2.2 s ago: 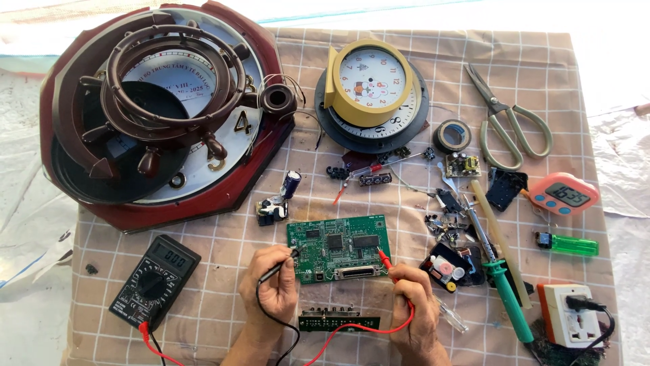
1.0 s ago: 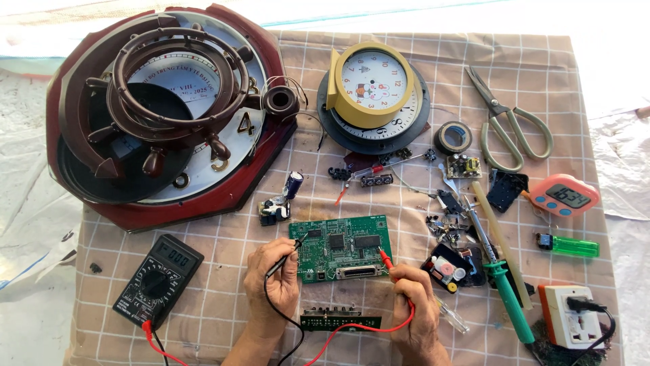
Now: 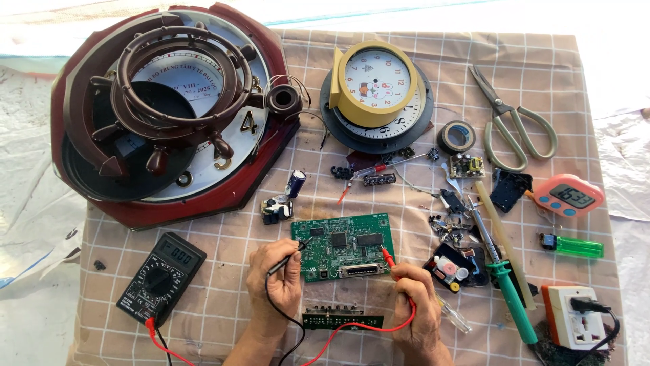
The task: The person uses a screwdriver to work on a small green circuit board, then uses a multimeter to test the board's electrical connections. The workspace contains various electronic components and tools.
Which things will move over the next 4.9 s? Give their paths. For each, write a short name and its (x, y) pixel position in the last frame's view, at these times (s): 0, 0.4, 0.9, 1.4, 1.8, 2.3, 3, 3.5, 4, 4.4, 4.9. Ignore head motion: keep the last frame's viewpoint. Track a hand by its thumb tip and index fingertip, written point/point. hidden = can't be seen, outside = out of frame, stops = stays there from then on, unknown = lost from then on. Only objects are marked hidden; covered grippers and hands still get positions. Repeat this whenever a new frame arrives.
black multimeter probe: (280, 264) (284, 268) (291, 269) (293, 268) (291, 267) (292, 267) (266, 285) (283, 273) stops
left hand: (295, 254)/(297, 250) (299, 255)/(301, 252) (305, 257)/(306, 253) (305, 258)/(308, 254) (304, 257)/(307, 253) (305, 256)/(307, 253) (284, 278)/(288, 272) (302, 266)/(304, 264) stops

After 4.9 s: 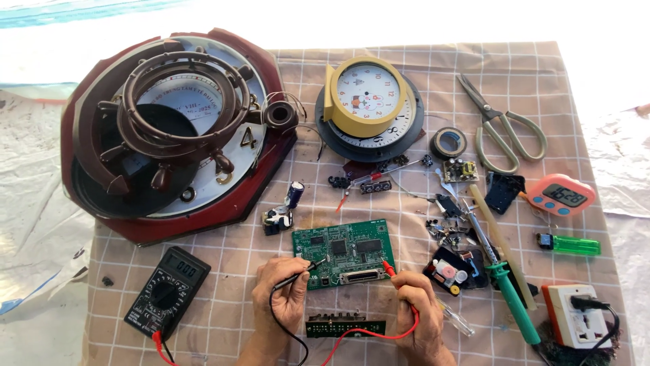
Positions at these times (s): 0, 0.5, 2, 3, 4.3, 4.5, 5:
black multimeter probe: (288, 280) (289, 281) (287, 281) (284, 286) (298, 296) stops
left hand: (304, 273)/(306, 270) (305, 273)/(306, 270) (304, 273)/(305, 272) (299, 275)/(302, 277) (312, 284)/(313, 284) stops

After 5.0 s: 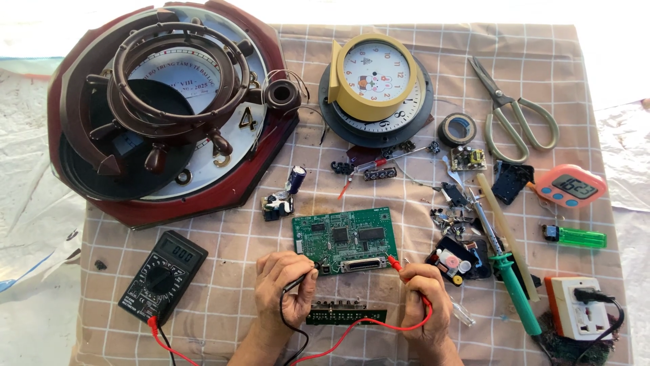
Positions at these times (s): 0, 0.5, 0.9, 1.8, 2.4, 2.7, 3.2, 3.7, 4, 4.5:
black multimeter probe: (296, 282) (294, 281) (283, 282) (281, 294) (259, 282) (259, 277) (262, 275) (263, 276) (264, 284) (268, 283)
left hand: (312, 270)/(312, 270) (309, 270)/(310, 270) (300, 273)/(302, 273) (295, 283)/(296, 283) (269, 272)/(272, 269) (273, 268)/(277, 265) (277, 266)/(279, 261) (278, 268)/(282, 263) (276, 274)/(278, 272) (281, 273)/(284, 273)
right hand: (416, 286)/(407, 291) (423, 300)/(416, 300) (420, 295)/(412, 298) (418, 291)/(412, 293) (425, 298)/(418, 297) (420, 286)/(412, 284) (411, 281)/(400, 280) (416, 286)/(404, 283) (428, 292)/(421, 290) (424, 292)/(416, 286)

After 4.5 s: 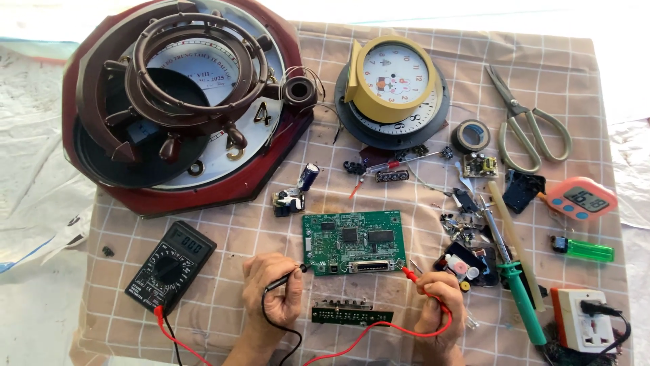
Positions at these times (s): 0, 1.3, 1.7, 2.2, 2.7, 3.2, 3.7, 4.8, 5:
black multimeter probe: (281, 280) (283, 277) (301, 279) (306, 286) (306, 287) (306, 284) (304, 284) (304, 274) (304, 274)
red multimeter probe: (414, 279) (413, 279) (415, 280) (414, 278) (405, 287) (408, 283) (405, 279) (401, 263) (400, 261)
left hand: (294, 270)/(297, 270) (299, 269)/(302, 267) (319, 271)/(319, 269) (322, 275)/(324, 274) (323, 275)/(324, 273) (321, 275)/(323, 271) (321, 274)/(321, 270) (320, 265)/(320, 263) (320, 265)/(320, 263)
right hand: (436, 297)/(427, 291) (434, 296)/(424, 292) (432, 297)/(422, 294) (431, 295)/(422, 291) (430, 309)/(422, 304) (432, 301)/(422, 299) (426, 299)/(417, 296) (420, 285)/(406, 280) (417, 287)/(404, 280)

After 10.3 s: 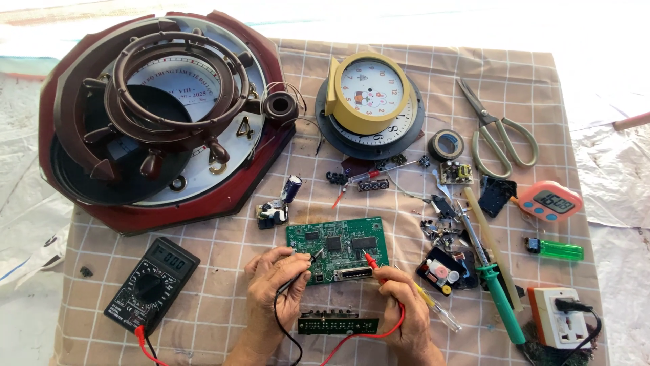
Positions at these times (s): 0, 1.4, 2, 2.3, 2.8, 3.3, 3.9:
left hand: (308, 271)/(309, 267) (313, 272)/(314, 268) (312, 270)/(314, 268) (312, 272)/(312, 269) (318, 274)/(321, 271) stops

